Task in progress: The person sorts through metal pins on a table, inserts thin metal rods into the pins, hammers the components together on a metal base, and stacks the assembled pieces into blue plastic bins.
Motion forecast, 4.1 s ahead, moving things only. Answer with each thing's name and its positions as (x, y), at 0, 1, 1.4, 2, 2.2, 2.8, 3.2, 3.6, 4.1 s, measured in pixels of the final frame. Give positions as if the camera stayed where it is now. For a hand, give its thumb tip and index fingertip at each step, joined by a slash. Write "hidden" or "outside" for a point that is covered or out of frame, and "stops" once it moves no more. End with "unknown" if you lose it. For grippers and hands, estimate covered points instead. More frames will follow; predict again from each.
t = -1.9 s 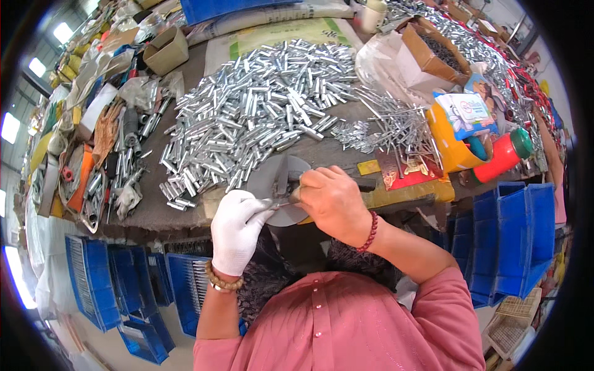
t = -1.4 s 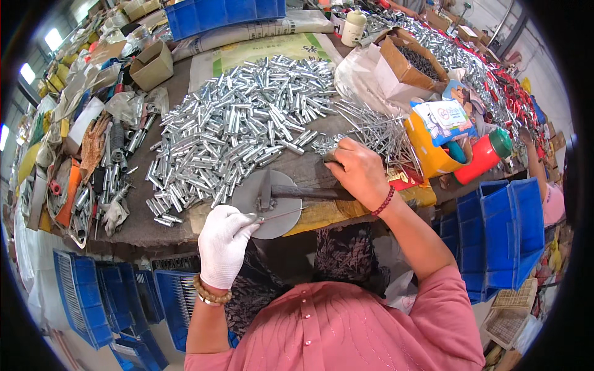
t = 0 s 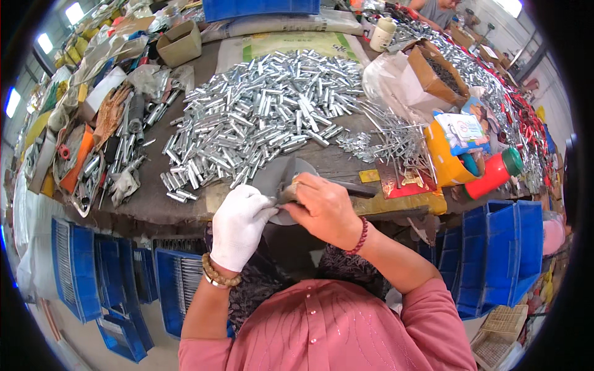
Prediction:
dark-handled hammer: (351, 189) (282, 173) (306, 196) (299, 189) (289, 184) (315, 190) stops
metal pin with thin rod: (279, 205) (253, 210) (275, 206) (275, 209) (274, 210) (255, 214) (270, 231) (266, 222) (207, 265)
left hand: (272, 213)/(268, 207) (250, 214)/(243, 213) (267, 214)/(263, 206) (266, 217)/(263, 211) (264, 217)/(259, 213) (244, 208)/(246, 205) (248, 223)/(238, 198) (254, 230)/(241, 206) (203, 266)/(183, 254)
right hand: (285, 210)/(295, 201) (291, 195)/(292, 191) (325, 212)/(319, 197) (316, 202)/(314, 187) (311, 200)/(311, 186) (282, 235)/(283, 224) (277, 247)/(281, 244) (285, 256)/(281, 248) (295, 234)/(284, 210)

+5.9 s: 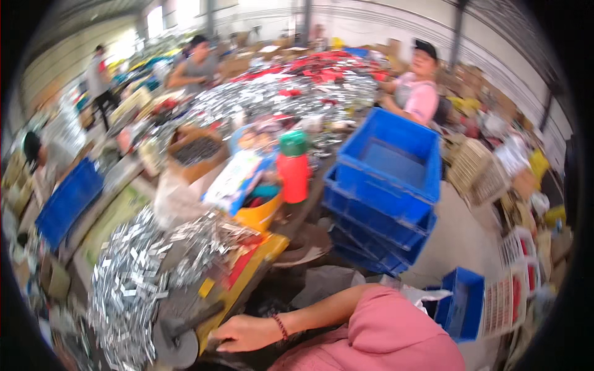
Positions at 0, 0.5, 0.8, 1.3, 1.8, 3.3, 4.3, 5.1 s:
metal pin with thin rod: hidden hidden hidden outside (162, 359) (187, 351) (189, 351) (183, 352)
right hand: (221, 351)/(218, 341) (223, 300)/(227, 294) (221, 288)/(218, 287) (237, 282)/(229, 279) (230, 272)/(225, 254) (198, 338)/(199, 337) (200, 281)/(201, 276) (183, 348)/(160, 338)

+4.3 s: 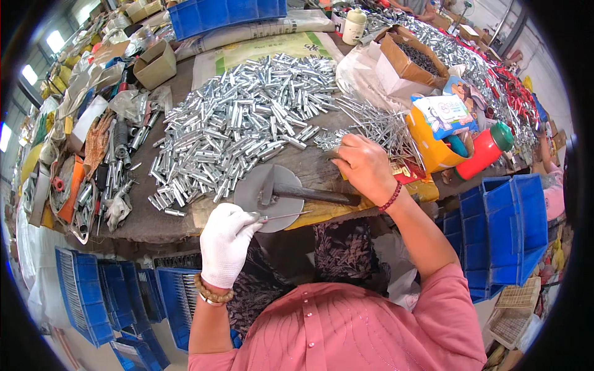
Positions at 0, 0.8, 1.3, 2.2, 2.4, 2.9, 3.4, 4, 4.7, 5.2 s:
dark-handled hammer: (303, 193) (303, 193) (303, 193) (297, 214) (293, 199) (298, 195) (292, 203) (292, 187) stops
metal pin with thin rod: (267, 218) (264, 216) (261, 217) (266, 215) (267, 217) (267, 216) (265, 217) (268, 224) (250, 241) (197, 339)
left hand: (259, 226)/(253, 220) (259, 224)/(257, 217) (260, 223)/(255, 218) (259, 226)/(257, 218) (258, 226)/(255, 219) (257, 226)/(253, 219) (253, 227)/(251, 219) (255, 227)/(252, 216) (247, 245)/(222, 224) (193, 332)/(185, 330)
right hand: (338, 163)/(344, 159) (270, 213)/(258, 186) (271, 218)/(252, 199) (317, 224)/(302, 221) (312, 214)/(298, 206) (324, 214)/(304, 201) (317, 222)/(297, 208) (301, 234)/(307, 225) (284, 271)/(277, 245) (317, 205)/(312, 185)

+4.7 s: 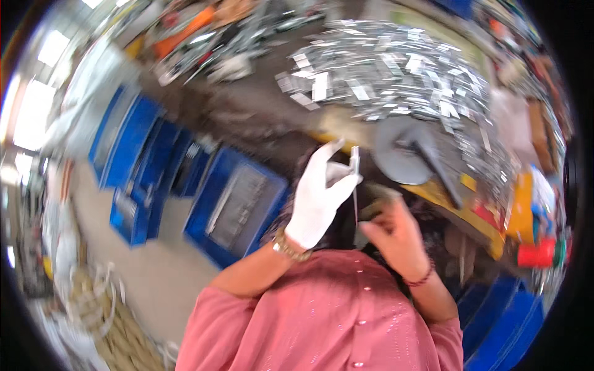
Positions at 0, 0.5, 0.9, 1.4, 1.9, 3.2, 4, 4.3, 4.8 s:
metal pin with thin rod: (355, 176) (205, 237) hidden hidden hidden hidden hidden hidden hidden
left hand: (353, 177)/(337, 144) (207, 228)/(199, 222) (211, 225)/(204, 223) (235, 144)/(231, 137) (285, 109)/(275, 103) (376, 150)/(375, 142) (333, 124)/(330, 118) (325, 123)/(321, 118) (357, 131)/(347, 133)
right hand: (364, 225)/(373, 196) (429, 186)/(434, 167) (435, 185)/(436, 169) (418, 192)/(421, 166) (427, 213)/(431, 213) (427, 169)/(440, 166) (428, 173)/(429, 168) (428, 175)/(431, 165) (436, 166)/(445, 165)

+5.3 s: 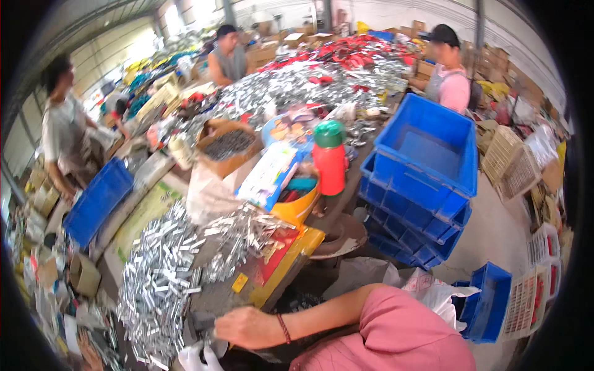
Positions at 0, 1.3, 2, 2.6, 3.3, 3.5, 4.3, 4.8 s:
metal pin with thin rod: (206, 341) (215, 337) (218, 337) (210, 341) hidden hidden hidden hidden
left hand: (201, 341)/(199, 336) (214, 346)/(210, 342) (215, 346)/(209, 343) (206, 345)/(203, 351) (206, 345)/(202, 346) (206, 345)/(202, 346) (201, 344)/(194, 339) (201, 346)/(195, 340)
right hand: (228, 341)/(230, 337) (228, 327)/(226, 328) (236, 263)/(238, 261) (225, 275)/(227, 273) (221, 285)/(218, 279) (214, 291)/(210, 283) (193, 348)/(186, 344) (193, 346)/(182, 342)

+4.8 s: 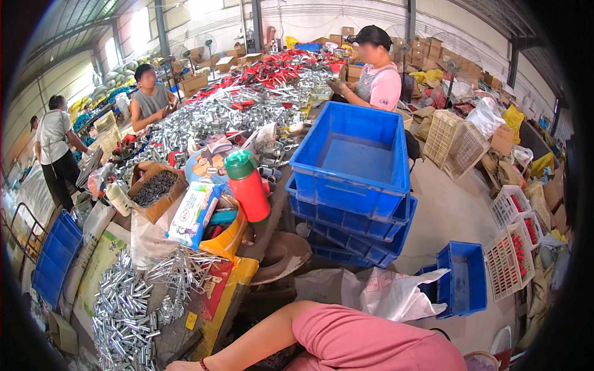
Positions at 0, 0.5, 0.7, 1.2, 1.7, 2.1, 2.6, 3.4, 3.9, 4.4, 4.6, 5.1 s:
dark-handled hammer: (184, 351) (184, 351) (184, 351) (184, 351) (178, 354) (196, 370) (178, 366) (172, 359) stops
right hand: outside outside outside outside (189, 348)/(178, 345) (209, 362)/(199, 365) outside/(200, 369) outside outside (195, 355)/(181, 350) (197, 354)/(181, 347) (201, 357)/(184, 351)

